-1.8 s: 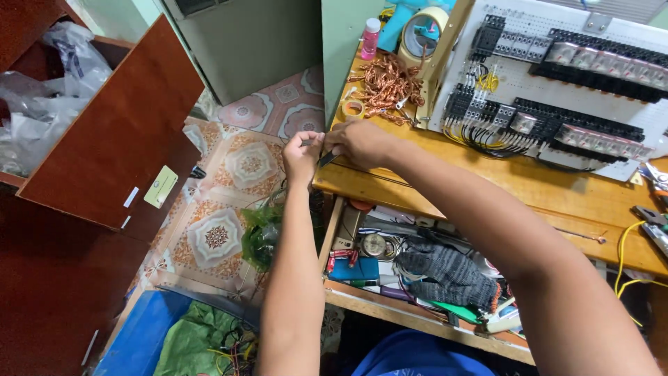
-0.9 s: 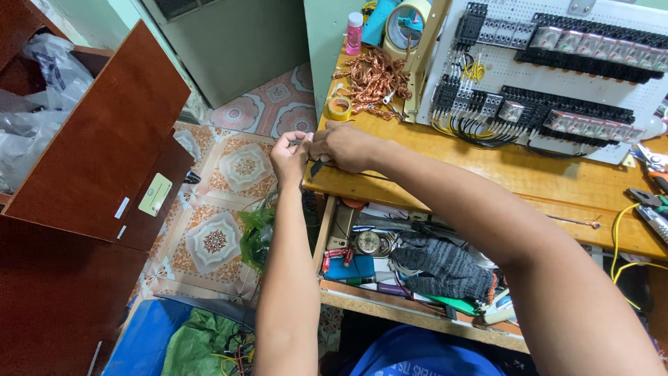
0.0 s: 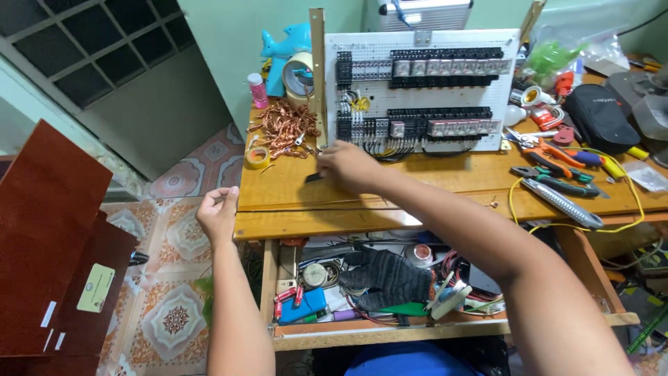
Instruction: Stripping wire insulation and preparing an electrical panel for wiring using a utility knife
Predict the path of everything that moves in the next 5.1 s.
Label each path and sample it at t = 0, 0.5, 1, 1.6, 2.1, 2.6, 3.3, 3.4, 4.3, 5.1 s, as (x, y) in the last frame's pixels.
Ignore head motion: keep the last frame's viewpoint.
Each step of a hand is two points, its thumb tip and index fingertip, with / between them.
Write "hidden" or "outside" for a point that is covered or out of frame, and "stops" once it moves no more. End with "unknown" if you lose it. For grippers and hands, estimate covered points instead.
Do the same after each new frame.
dark snap-off knife blade: (314, 178) (437, 167) (458, 167) stops
thin black-insulated copper wire: (282, 210) (290, 204) (304, 194) (354, 222) (354, 222) (354, 222) (493, 192) hidden hidden (486, 198)
left hand: (236, 189)/(229, 190) (236, 184)/(231, 186) (239, 196)/(234, 189) (261, 244)/(259, 245) (321, 267)/(312, 248) (476, 229)/(470, 205) (488, 194)/(477, 195) (489, 194)/(479, 194) (489, 194)/(485, 195) (490, 203)/(482, 200)
right hand: (322, 176)/(326, 173) (445, 168)/(446, 166) (484, 167)/(482, 157) (517, 179)/(516, 172) (521, 177)/(524, 160) (509, 191)/(505, 178) (518, 180)/(514, 170) stops

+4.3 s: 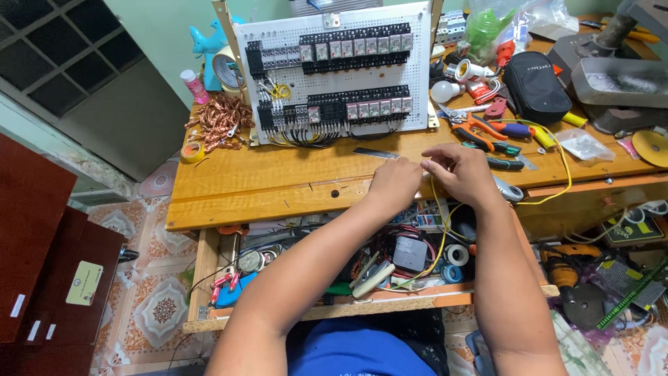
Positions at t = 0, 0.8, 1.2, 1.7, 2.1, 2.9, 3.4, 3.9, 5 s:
thin black-insulated copper wire: hidden (410, 182) (411, 185) (410, 185) (396, 194) (360, 175) (358, 177) (357, 181) (356, 184)
left hand: (412, 177)/(411, 179) (410, 187)/(405, 185) (409, 190)/(409, 189) (415, 196)/(412, 193) (412, 183)/(414, 178) (317, 148)/(311, 141) (308, 152)/(302, 147) (319, 145)/(313, 142) (295, 156)/(286, 148)
right hand: (428, 161)/(424, 152) (430, 162)/(428, 151) (429, 162)/(427, 152) (430, 162)/(427, 152) (428, 161)/(426, 152) (423, 164)/(421, 154) (383, 183)/(384, 163) (361, 189)/(357, 180) (361, 187)/(363, 188)

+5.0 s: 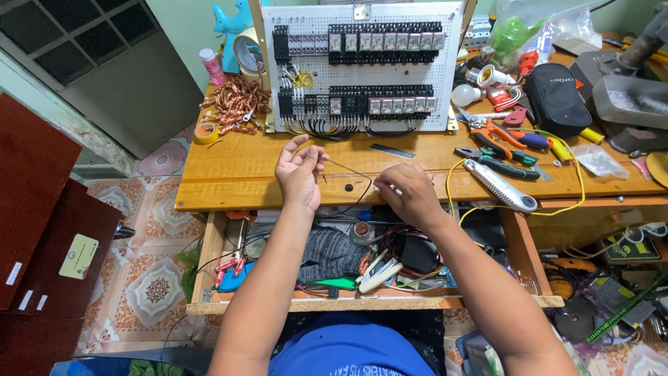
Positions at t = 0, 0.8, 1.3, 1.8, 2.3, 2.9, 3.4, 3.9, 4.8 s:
thin black-insulated copper wire: (371, 181) (374, 180) (374, 181) (373, 186) (363, 187) (354, 190) (350, 191) (342, 192) (327, 196)
left hand: (314, 147)/(305, 137) (346, 171)/(347, 166) (358, 155)/(366, 156) (348, 154)/(364, 164) (333, 161)/(343, 174) (306, 164)/(317, 178) (290, 166)/(302, 182) (258, 170)/(270, 186) (189, 187)/(205, 198)

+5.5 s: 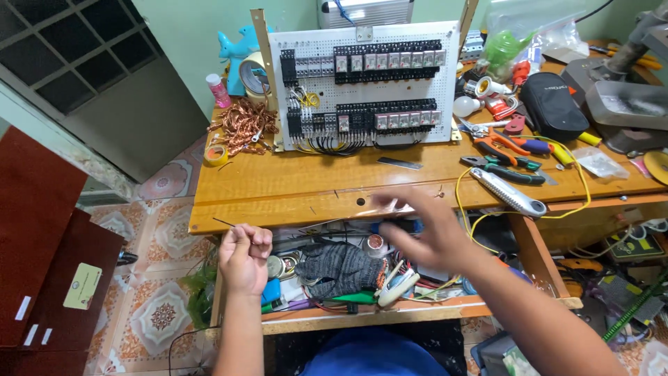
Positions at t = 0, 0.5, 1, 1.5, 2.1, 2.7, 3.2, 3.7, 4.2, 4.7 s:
thin black-insulated copper wire: (336, 220) (328, 226) (340, 219) (344, 224) (342, 223) (350, 201) (358, 197) (358, 206) (362, 220) (349, 221)
left hand: (234, 225)/(251, 233) (240, 226)/(255, 235) (234, 227)/(249, 235) (244, 233)/(257, 235) (243, 235)/(258, 237) (251, 227)/(264, 223) (320, 217)/(313, 200) (349, 207)/(343, 212) (351, 224)/(344, 227) (347, 218)/(329, 233)

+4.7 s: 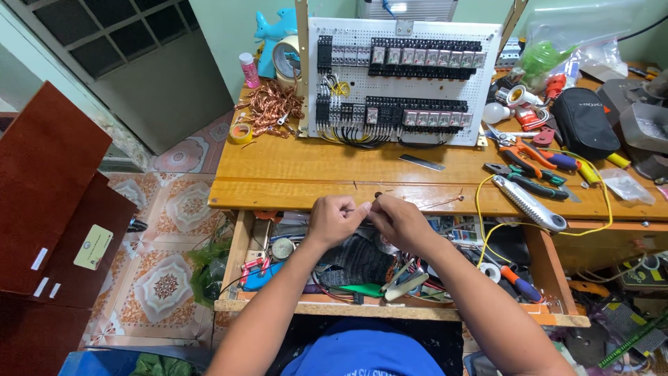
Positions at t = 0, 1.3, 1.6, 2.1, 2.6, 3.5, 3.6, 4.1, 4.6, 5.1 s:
thin black-insulated copper wire: (369, 211) (341, 225) (333, 227) (326, 230) (328, 228) (306, 219) (312, 221) (342, 214) (350, 223) (346, 224)
left hand: (369, 207)/(348, 220) (298, 226)/(282, 248) (261, 228)/(242, 256) (264, 237)/(245, 261) (268, 233)/(252, 256) (269, 210)/(256, 234) (270, 210)/(259, 234) (274, 252)/(283, 252) (319, 238)/(323, 216) (345, 222)/(346, 214)
right hand: (370, 217)/(373, 214) (371, 222)/(379, 226) (371, 222)/(379, 225) (367, 225)/(373, 224) (361, 231)/(363, 220) (329, 215)/(323, 206) (332, 219)/(334, 216) (354, 206)/(349, 209) (353, 216)/(349, 219) (350, 219)/(348, 221)

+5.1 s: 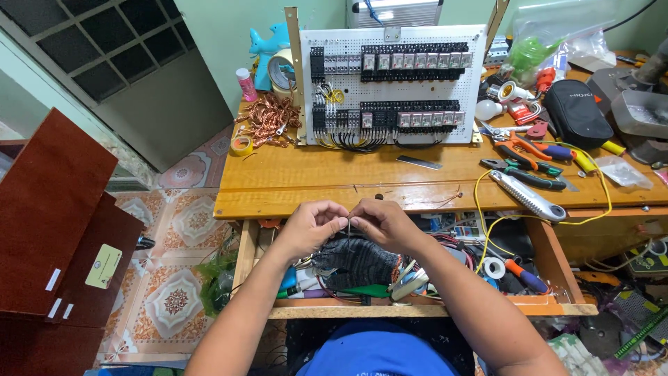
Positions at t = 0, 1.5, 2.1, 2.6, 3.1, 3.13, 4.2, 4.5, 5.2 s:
thin black-insulated copper wire: (349, 225) (341, 229) (337, 227) (341, 223) (335, 228) (338, 225) (343, 213) (346, 213) (344, 218)
left hand: (348, 223)/(349, 215) (338, 230)/(335, 232) (333, 224)/(337, 226) (338, 224)/(323, 239) (308, 220)/(293, 239) (286, 219)/(274, 238) (214, 179)/(207, 172) (339, 214)/(342, 206) (349, 227)/(346, 220)
right hand: (352, 219)/(351, 222) (345, 225)/(349, 226) (341, 230)/(344, 228) (342, 230)/(343, 229) (343, 226)/(338, 225) (345, 223)/(340, 223) (347, 214)/(344, 214) (349, 214)/(346, 215) (344, 219)/(346, 223)

